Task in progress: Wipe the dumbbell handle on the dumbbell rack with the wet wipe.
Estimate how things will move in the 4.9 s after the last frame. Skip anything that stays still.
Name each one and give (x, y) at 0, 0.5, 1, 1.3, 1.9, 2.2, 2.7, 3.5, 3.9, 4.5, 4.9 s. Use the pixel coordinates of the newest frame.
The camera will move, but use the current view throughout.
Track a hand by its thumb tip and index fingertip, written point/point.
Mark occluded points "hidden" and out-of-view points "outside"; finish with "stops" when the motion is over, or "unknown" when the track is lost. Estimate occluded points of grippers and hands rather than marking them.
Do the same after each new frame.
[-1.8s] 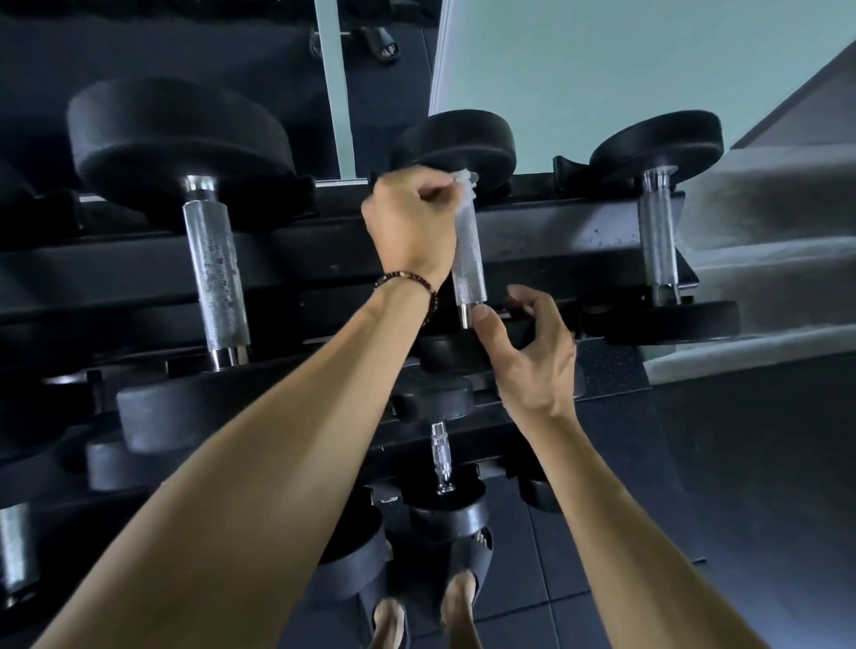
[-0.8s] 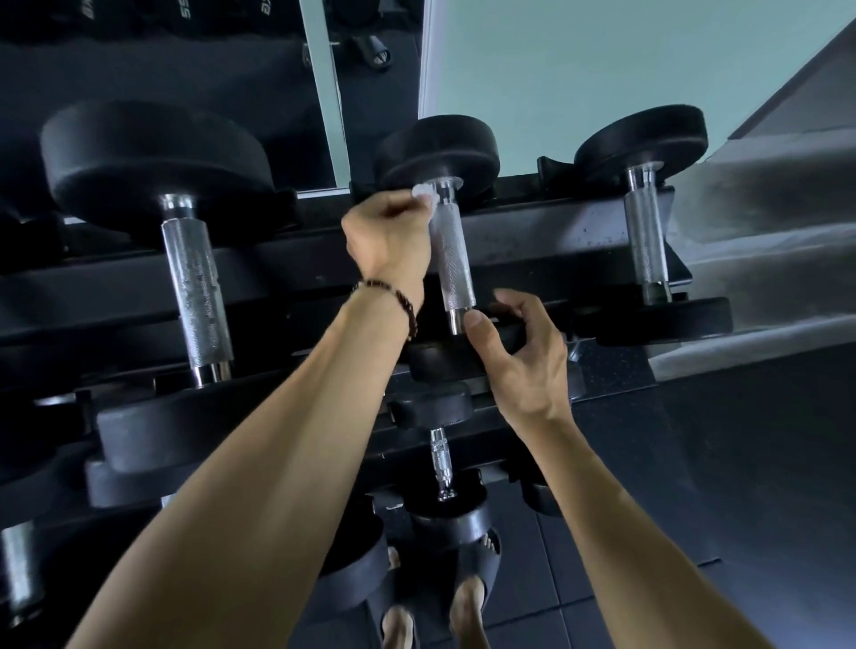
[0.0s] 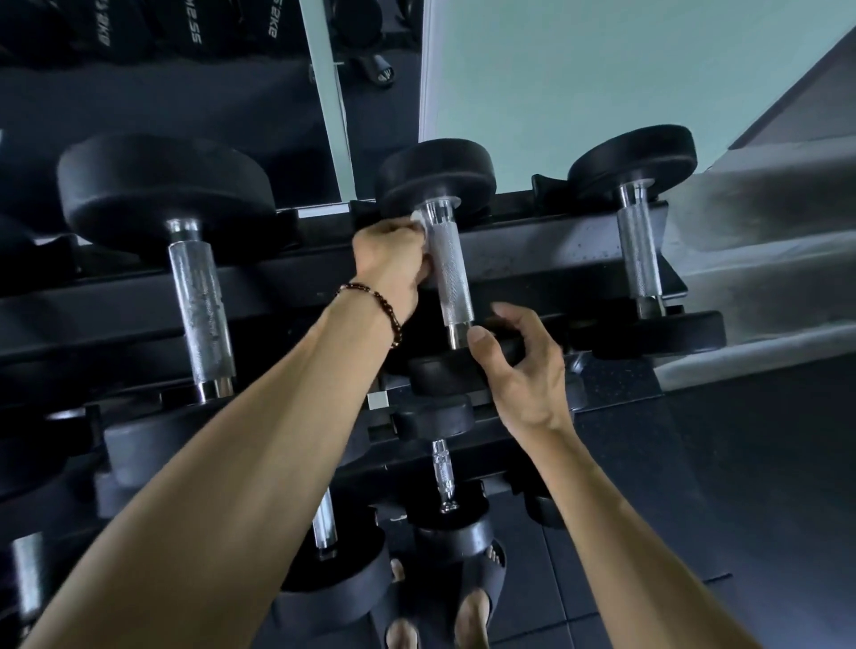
white wet wipe: (417, 218) (437, 319) (429, 266) (473, 310) (426, 312) (398, 323) (289, 342) (195, 296) (181, 261) (189, 369) (207, 380)
left hand: (422, 234)/(426, 225) (432, 320)/(444, 313) (427, 278)/(449, 261) (440, 333)/(474, 319) (427, 308)/(435, 299) (390, 318)/(393, 308) (184, 369)/(196, 365) (146, 385)/(182, 377) (149, 385)/(180, 377) (148, 383)/(171, 372) (141, 390)/(165, 379)
right hand: (478, 329)/(485, 307) (477, 330)/(485, 310) (475, 327)/(484, 308) (475, 328)/(485, 309) (465, 332)/(483, 308) (409, 347)/(403, 297) (307, 353)/(286, 334) (195, 303)/(203, 302) (188, 266)/(181, 266) (210, 370)/(199, 377) (226, 368)/(220, 373)

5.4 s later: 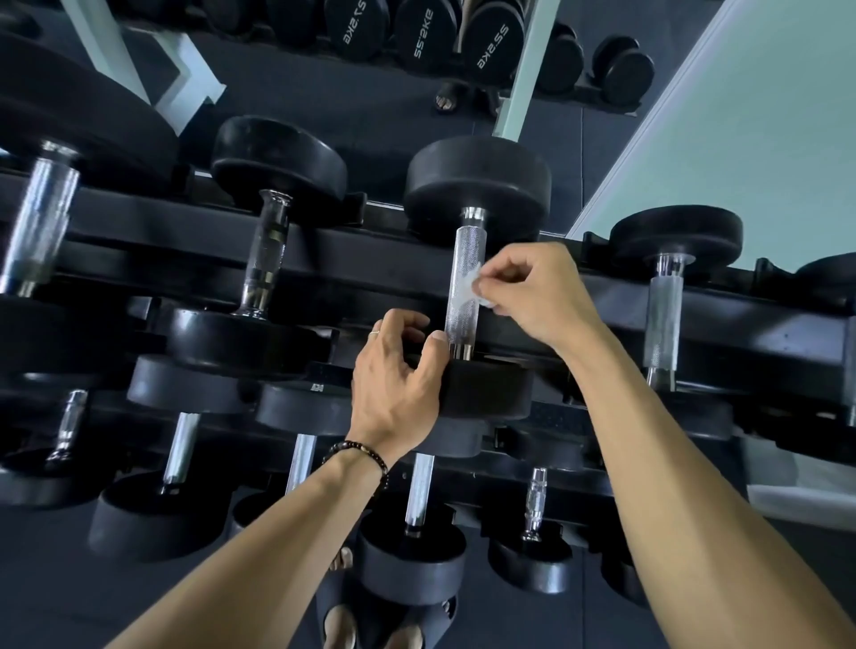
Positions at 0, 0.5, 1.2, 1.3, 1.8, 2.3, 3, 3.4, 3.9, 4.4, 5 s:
white wet wipe: (475, 284) (483, 264) (487, 253) (486, 253) (478, 333) (489, 258) (488, 268) (485, 284) (480, 274) (479, 324) (468, 312)
left hand: (437, 333)/(434, 330) (437, 335)/(434, 333) (437, 332)/(434, 333) (436, 333)/(434, 334) (436, 332)/(436, 334) (434, 333)/(435, 335) (434, 334)/(435, 333) (433, 334)/(433, 334) (431, 333)/(433, 335) (429, 334)/(433, 337) (468, 305)/(475, 295)
right hand: (474, 284)/(475, 283) (484, 273)/(472, 258) (489, 260)/(470, 250) (488, 263)/(479, 255) (486, 350)/(477, 356) (489, 273)/(475, 255) (484, 287)/(470, 263) (480, 305)/(471, 293) (470, 301)/(456, 284) (478, 347)/(458, 342) (467, 314)/(463, 296)

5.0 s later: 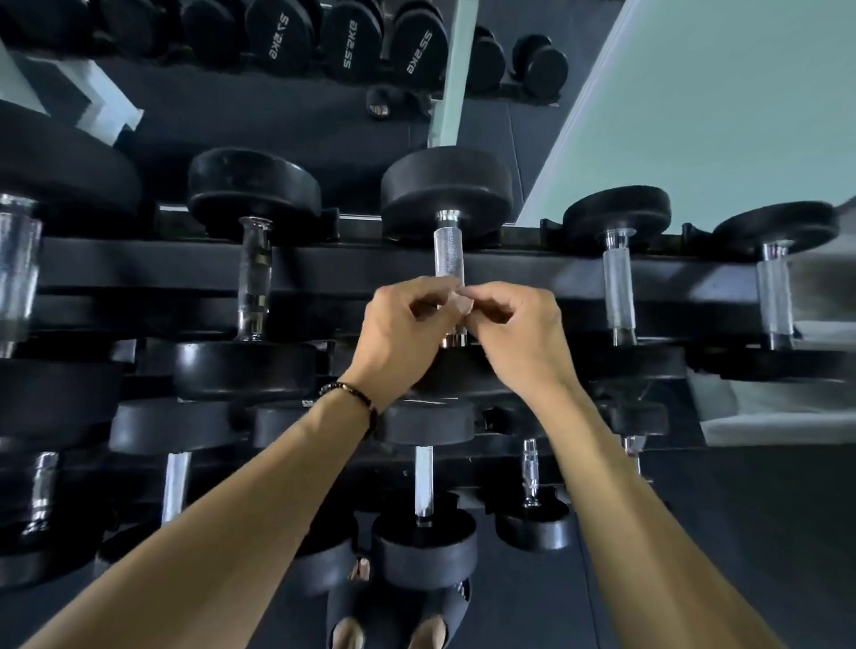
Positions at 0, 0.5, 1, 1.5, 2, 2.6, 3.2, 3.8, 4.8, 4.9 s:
white wet wipe: (460, 304) (448, 229) (456, 259) (463, 307) (460, 289) (451, 335) (451, 297) (448, 286) (436, 257) (435, 278)
left hand: (460, 298)/(464, 288) (455, 237)/(453, 223) (452, 274)/(463, 273) (467, 306)/(472, 306) (466, 300)/(468, 295) (454, 342)/(453, 332) (457, 303)/(447, 300) (459, 285)/(449, 283) (444, 256)/(434, 259) (448, 269)/(438, 269)
right hand: (460, 305)/(453, 290) (512, 328)/(489, 311) (514, 330)/(488, 312) (510, 327)/(485, 314) (491, 325)/(478, 321) (495, 328)/(482, 329) (494, 326)/(481, 329) (499, 325)/(481, 330) stops

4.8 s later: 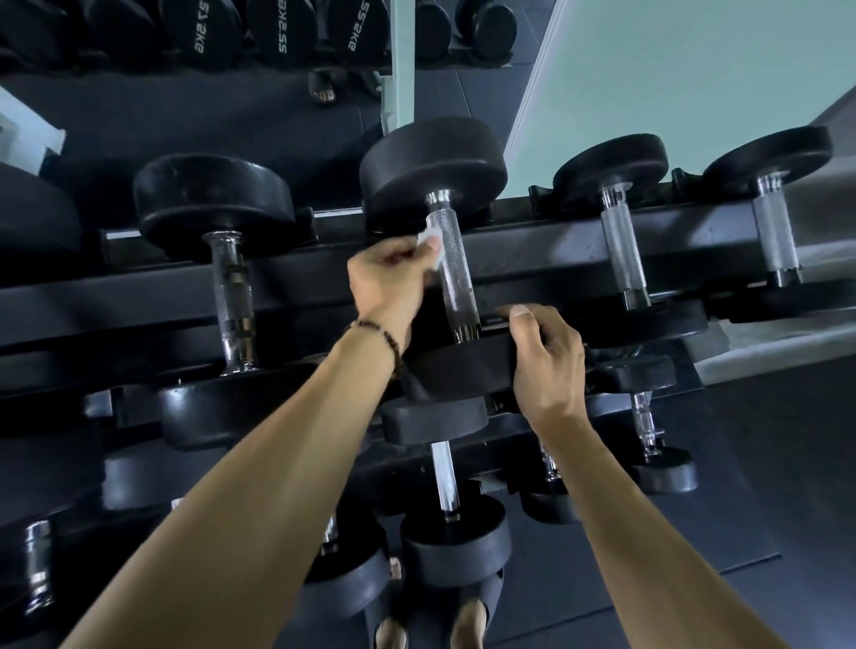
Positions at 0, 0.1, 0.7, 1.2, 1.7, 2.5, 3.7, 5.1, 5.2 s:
white wet wipe: (431, 245) (434, 268) (428, 233) (445, 321) (432, 288) (417, 219) (421, 238) (431, 285) (441, 325)
left hand: (439, 242)/(429, 247) (446, 256)/(436, 258) (439, 233)/(430, 227) (457, 316)/(444, 312) (436, 287)/(429, 283) (425, 220)/(415, 215) (431, 260)/(439, 243) (430, 301)/(436, 284) (434, 340)/(448, 333)

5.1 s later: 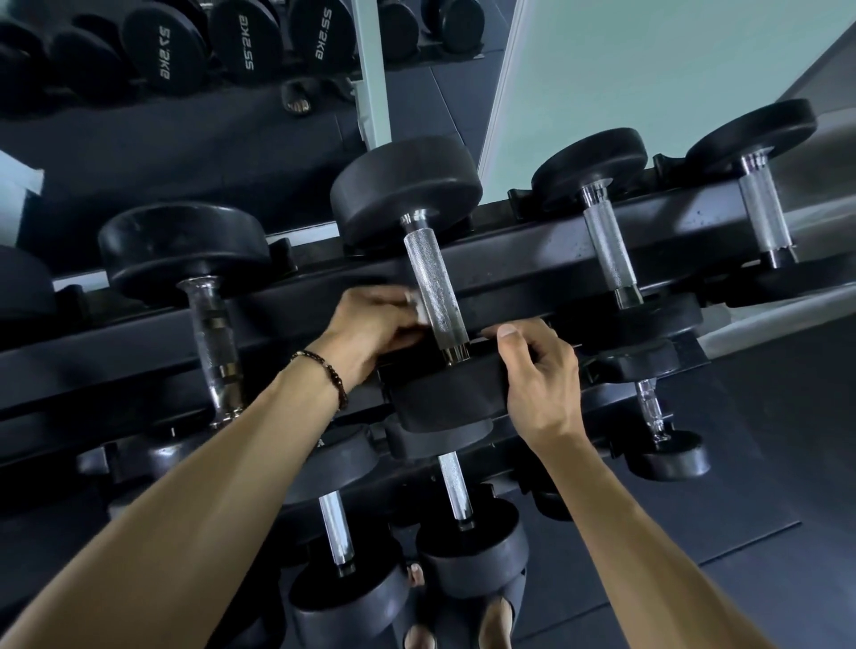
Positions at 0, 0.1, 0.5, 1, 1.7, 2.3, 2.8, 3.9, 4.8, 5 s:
white wet wipe: (417, 305) (432, 345) (461, 331) (463, 317) (381, 376) (257, 389) (219, 305) (201, 302) (218, 403) (206, 367)
left hand: (418, 321)/(422, 304) (427, 360)/(439, 353) (421, 347)/(441, 338) (414, 340)/(437, 333) (366, 383)/(388, 366) (165, 424)/(176, 418) (182, 409)/(201, 435) (173, 415)/(189, 442) stops
right hand: (507, 329)/(482, 343) (508, 329)/(483, 344) (511, 325)/(481, 335) (510, 326)/(481, 336) (400, 391)/(401, 354) (266, 407)/(264, 403) (223, 303)/(219, 297) (211, 302)/(197, 306) (241, 401)/(219, 407) (215, 363)/(206, 369)

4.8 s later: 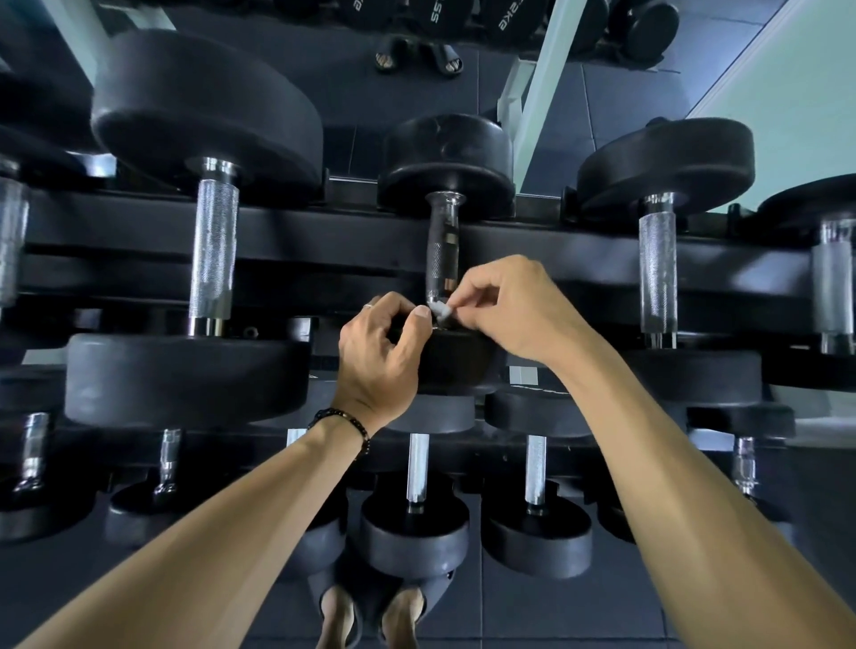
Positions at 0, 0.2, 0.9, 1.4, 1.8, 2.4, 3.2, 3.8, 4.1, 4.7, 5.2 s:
white wet wipe: (441, 310) (448, 275) (460, 270) (459, 224) (456, 218) (455, 281) (461, 271) (454, 249) (438, 232) (422, 303) (468, 291)
right hand: (458, 316)/(445, 315) (454, 274)/(450, 276) (468, 267)/(459, 259) (466, 220)/(454, 210) (460, 217)/(450, 203) (460, 293)/(455, 286) (457, 278)/(451, 270) (451, 263)/(442, 246) (455, 237)/(443, 221) (453, 298)/(437, 286) (478, 279)/(463, 284)

